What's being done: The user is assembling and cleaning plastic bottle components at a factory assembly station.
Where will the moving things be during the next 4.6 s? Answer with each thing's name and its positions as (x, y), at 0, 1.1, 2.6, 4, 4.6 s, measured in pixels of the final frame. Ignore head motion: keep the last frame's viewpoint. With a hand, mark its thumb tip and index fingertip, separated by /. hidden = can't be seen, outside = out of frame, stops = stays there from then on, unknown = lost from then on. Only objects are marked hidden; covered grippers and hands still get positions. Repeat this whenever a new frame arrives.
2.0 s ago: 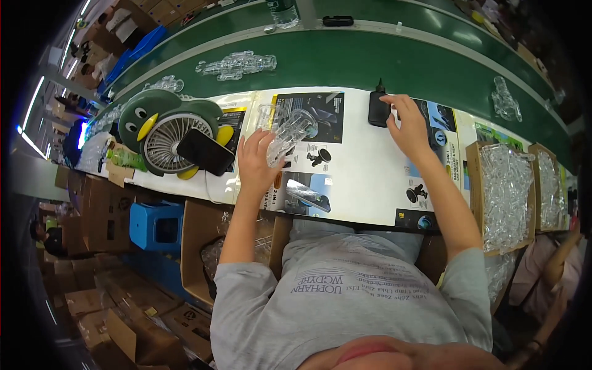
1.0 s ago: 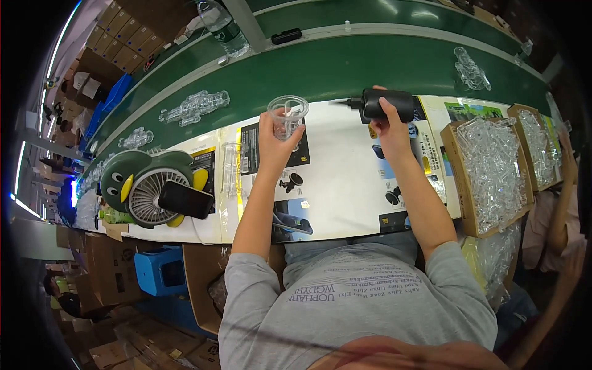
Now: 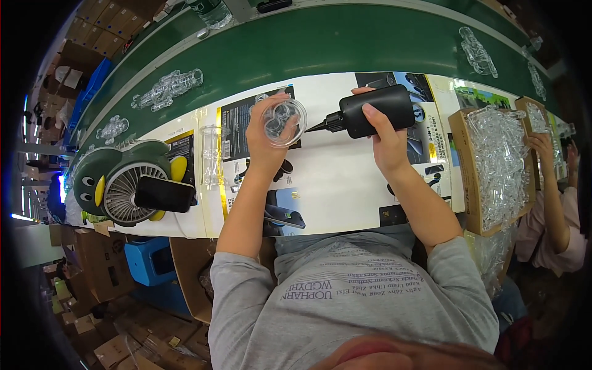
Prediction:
black glue bottle: (375, 112) (380, 107) (387, 99) (376, 110) (341, 98)
clear plastic flanged leg piece: (283, 121) (287, 116) (288, 134) (300, 181) (283, 118)
left hand: (298, 117)/(283, 98) (295, 122)/(282, 100) (280, 127)/(283, 118) (305, 164)/(306, 168) (259, 112)/(266, 95)
right hand: (367, 107)/(360, 92) (372, 104)/(367, 88) (381, 95)/(370, 82) (370, 111)/(354, 94) (349, 114)/(334, 84)

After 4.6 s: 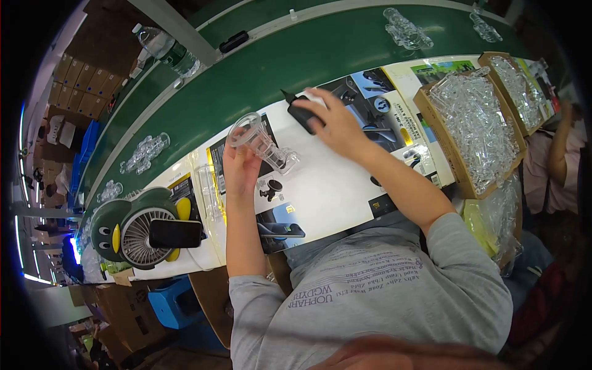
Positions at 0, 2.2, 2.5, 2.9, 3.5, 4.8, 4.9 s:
clear plastic flanged leg piece: (262, 144) (280, 172) (287, 174) (286, 175) (245, 202) (149, 126) (151, 134)
clear plastic figure body with arms: (406, 31) (210, 165) (223, 165) (222, 166) (225, 204) (183, 90) (178, 101)
left hand: (240, 145)/(243, 128) (179, 157)/(195, 137) (180, 159)/(199, 135) (180, 162)/(199, 136) (236, 216)/(197, 163) (226, 85)/(212, 60) (209, 92)/(202, 72)
right hand: (319, 125)/(298, 103) (305, 171)/(304, 165) (300, 176)/(308, 178) (299, 180)/(309, 182) (318, 193)/(304, 164) (321, 126)/(315, 103) (321, 127)/(311, 109)

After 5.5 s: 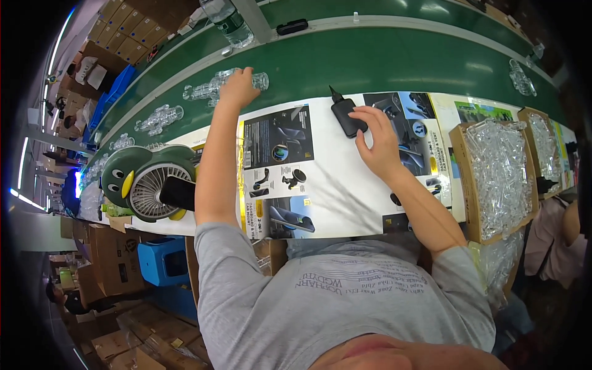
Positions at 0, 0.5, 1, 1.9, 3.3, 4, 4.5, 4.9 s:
black glue bottle: (349, 117) (349, 117) (349, 115) (366, 131) (373, 128) (379, 126) (377, 124) (374, 125)
clear plastic flanged leg piece: (234, 163) (239, 144) (265, 126) (287, 132) (292, 136) stops
clear plastic figure body with arms: (236, 84) (228, 95) stops
left hand: (255, 93)/(248, 74) (253, 144)/(228, 137) (286, 127)/(268, 114) (300, 133)/(284, 116) (305, 137)/(289, 119) (305, 142)/(291, 122) (291, 140)/(284, 118) (284, 137)/(282, 117)
right hand: (362, 133)/(355, 116) (360, 123)/(366, 108) (361, 116)/(337, 119) (366, 132)/(359, 114) (372, 129)/(368, 110) (377, 127)/(373, 107) (375, 122)/(370, 109) (373, 125)/(367, 110)

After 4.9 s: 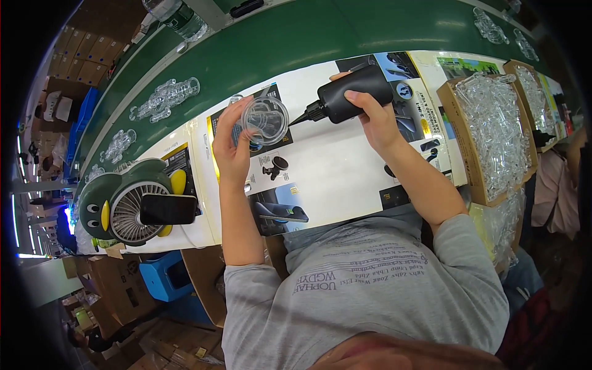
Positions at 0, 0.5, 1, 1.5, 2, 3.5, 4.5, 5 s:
black glue bottle: (352, 94) (355, 94) (356, 94) (355, 100) (353, 105) (351, 94) (327, 86) (327, 86)
clear plastic flanged leg piece: (264, 121) (263, 128) (267, 147) (271, 168) (276, 182) (282, 164) (273, 138) outside
left hand: (252, 126)/(246, 105) (251, 128)/(251, 107) (256, 142)/(260, 124) (263, 160)/(272, 145) (270, 171)/(282, 164) (271, 169)/(275, 142) (265, 150)/(245, 110) (235, 125)/(229, 105)
right hand: (351, 94)/(341, 78) (354, 93)/(343, 77) (357, 94)/(343, 78) (357, 102)/(341, 81) (354, 112)/(333, 90) (348, 98)/(336, 71) (297, 154)/(287, 119) outside

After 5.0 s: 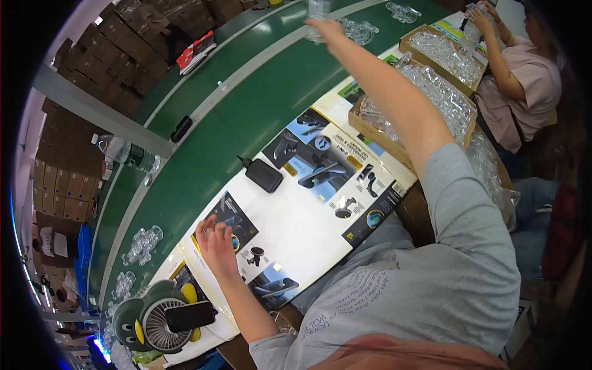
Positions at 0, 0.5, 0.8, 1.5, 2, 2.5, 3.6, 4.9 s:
clear plastic flanged leg piece: (318, 18) (342, 31) (344, 20) (235, 200) (261, 237) (267, 237) (243, 259) (244, 291)
clear plastic figure body with arms: (359, 31) (359, 31) (334, 33) (209, 224) (205, 240) (210, 240) (202, 274) (209, 287)
left hand: (210, 239)/(199, 225) (210, 238)/(203, 229) (210, 233)/(207, 226) (193, 235)/(195, 217) (171, 254)/(178, 229) (174, 251)/(183, 226) (194, 291)/(167, 248) (214, 298)/(179, 258)
right hand: (295, 27)/(301, 30) (343, 23)/(345, 28) (333, 21)/(340, 26) (253, 212)/(243, 210) (277, 240)/(273, 238) (277, 240)/(276, 238) (294, 252)/(270, 226) (291, 255)/(277, 237)

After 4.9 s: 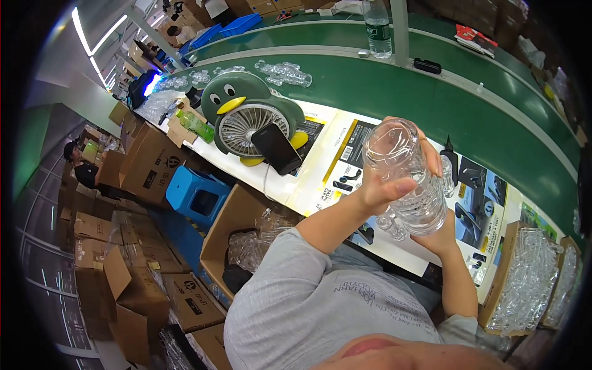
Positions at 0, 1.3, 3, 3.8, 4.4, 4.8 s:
black glue bottle: (449, 163) (449, 163) (447, 168) (467, 173) (466, 190) (467, 190)
clear plastic flanged leg piece: (427, 215) (330, 79) (321, 79) stops
clear plastic flanged leg piece: hidden hidden hidden (382, 149) (408, 154) (409, 159)
clear plastic figure body with arms: (407, 176) (371, 90) (360, 89) stops
left hand: (413, 189)/(419, 134) (384, 102)/(396, 91) (284, 246)/(281, 243) (382, 160)/(385, 128) (415, 165)/(413, 140) (414, 168)/(415, 143)
right hand: (407, 228)/(416, 207) (452, 187)/(456, 171) (464, 177)/(446, 159) (467, 174)/(470, 159) (467, 188)/(465, 171) (469, 187)/(468, 172)

